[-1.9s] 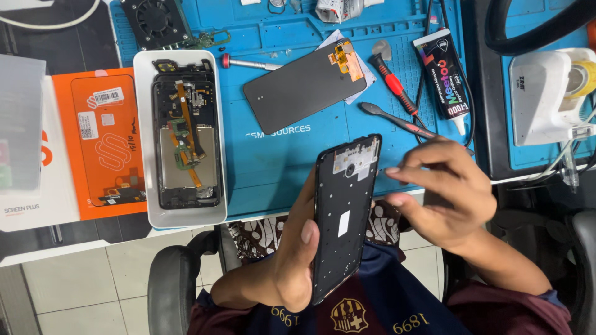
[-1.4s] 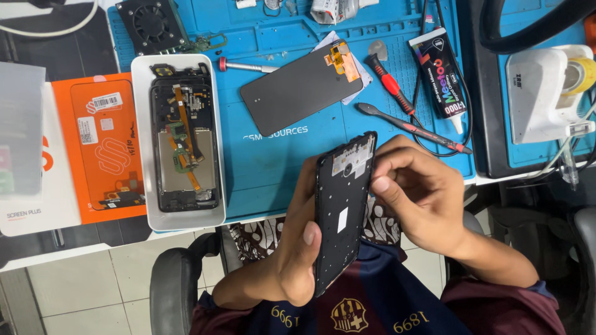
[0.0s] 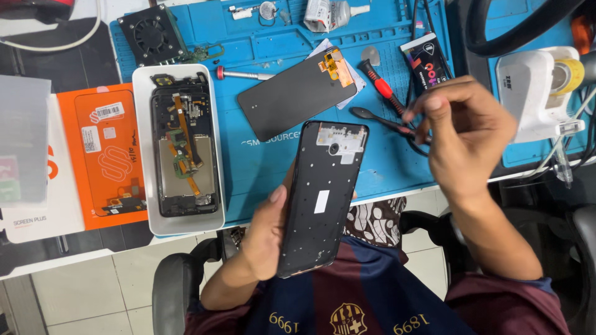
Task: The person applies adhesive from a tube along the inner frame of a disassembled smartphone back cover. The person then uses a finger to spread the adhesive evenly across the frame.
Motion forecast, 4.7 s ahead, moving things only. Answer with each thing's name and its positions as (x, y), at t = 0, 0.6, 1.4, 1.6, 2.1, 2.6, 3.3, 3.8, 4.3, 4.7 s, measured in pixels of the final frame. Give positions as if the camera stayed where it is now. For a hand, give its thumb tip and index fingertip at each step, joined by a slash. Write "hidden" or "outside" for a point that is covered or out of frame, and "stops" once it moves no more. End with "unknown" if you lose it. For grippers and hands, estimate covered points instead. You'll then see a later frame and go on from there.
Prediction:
black smartphone back cover: (321, 198) (321, 191) (344, 197) (315, 193) (294, 174) (295, 116) (286, 127) (289, 120) (298, 117) (299, 114)
left hand: (280, 186)/(316, 153) (288, 166)/(345, 168) (192, 249)/(279, 101) (315, 272)/(330, 101) (212, 251)/(318, 111) (211, 149)/(318, 65) (208, 178)/(304, 100) (204, 148)/(307, 85) (212, 135)/(323, 101) (211, 132)/(329, 98)
right hand: (430, 95)/(423, 108) (439, 108)/(454, 96) (378, 215)/(502, 149) (347, 219)/(462, 131) (428, 174)/(443, 179) (417, 158)/(413, 160) (354, 208)/(367, 191) (343, 208)/(373, 176) (352, 203)/(372, 179) (385, 190)/(392, 181)

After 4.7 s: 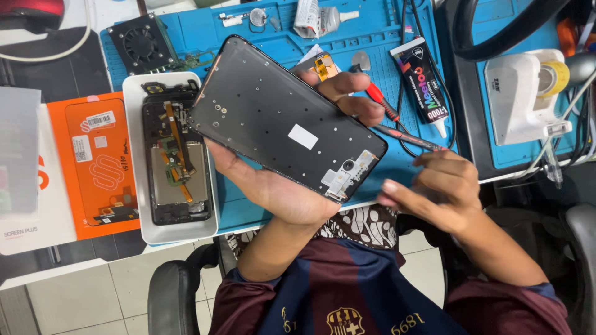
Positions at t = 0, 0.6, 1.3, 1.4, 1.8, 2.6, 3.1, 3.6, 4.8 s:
black smartphone back cover: (287, 121) (287, 124) (284, 123) (285, 123) (288, 124) (309, 117) stops
left hand: (202, 140)/(315, 105) (206, 158)/(319, 108) (203, 158)/(317, 107) (205, 156)/(318, 107) (208, 158)/(315, 105) (230, 104)/(340, 101) (234, 100)/(343, 97) (229, 106)/(343, 96) (232, 108)/(342, 101)
right hand: (377, 194)/(383, 185) (376, 222)/(411, 197) (351, 245)/(361, 203) (348, 238)/(362, 196) (346, 245)/(358, 202) (352, 214)/(358, 199) (379, 244)/(383, 205) (398, 236)/(399, 184) (368, 247)/(366, 205)

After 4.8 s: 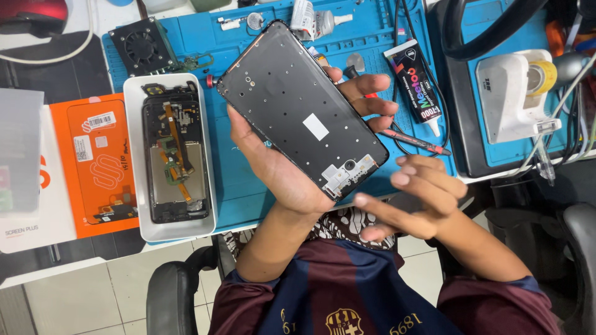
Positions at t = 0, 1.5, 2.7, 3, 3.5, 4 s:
black smartphone back cover: (302, 112) (308, 113) (329, 101) (337, 111) (343, 114) (357, 114)
left hand: (225, 103)/(331, 94) (231, 94)/(343, 96) (269, 85)/(374, 59) (300, 97)/(375, 66) (290, 100)/(375, 72) (301, 97)/(388, 79)
right hand: (362, 240)/(360, 199) (383, 232)/(379, 187) (418, 173)/(440, 120) (399, 205)/(424, 145) (382, 256)/(404, 177) (361, 222)/(370, 208)

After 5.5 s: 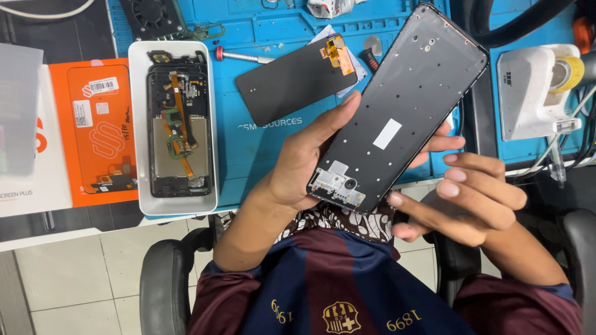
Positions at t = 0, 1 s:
left hand: (349, 92)/(427, 101) (345, 90)/(414, 112)
right hand: (386, 233)/(390, 205) (396, 242)/(400, 198)

